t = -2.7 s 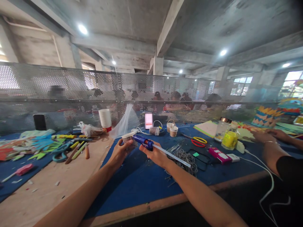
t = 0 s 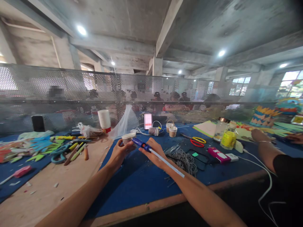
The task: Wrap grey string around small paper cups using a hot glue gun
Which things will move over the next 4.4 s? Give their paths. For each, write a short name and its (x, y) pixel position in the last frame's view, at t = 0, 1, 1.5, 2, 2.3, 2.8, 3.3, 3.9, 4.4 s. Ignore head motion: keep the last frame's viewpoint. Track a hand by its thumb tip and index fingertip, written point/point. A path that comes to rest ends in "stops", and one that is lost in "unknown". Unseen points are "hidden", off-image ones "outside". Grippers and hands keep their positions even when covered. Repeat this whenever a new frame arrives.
blue hot glue gun: (143, 145) (144, 144) (144, 143) (146, 143) (146, 142) stops
right hand: (140, 149)/(146, 151) (141, 147)/(147, 150) (142, 147)/(147, 149) (142, 146)/(148, 148) (142, 146)/(148, 148) (143, 144)/(148, 147) stops

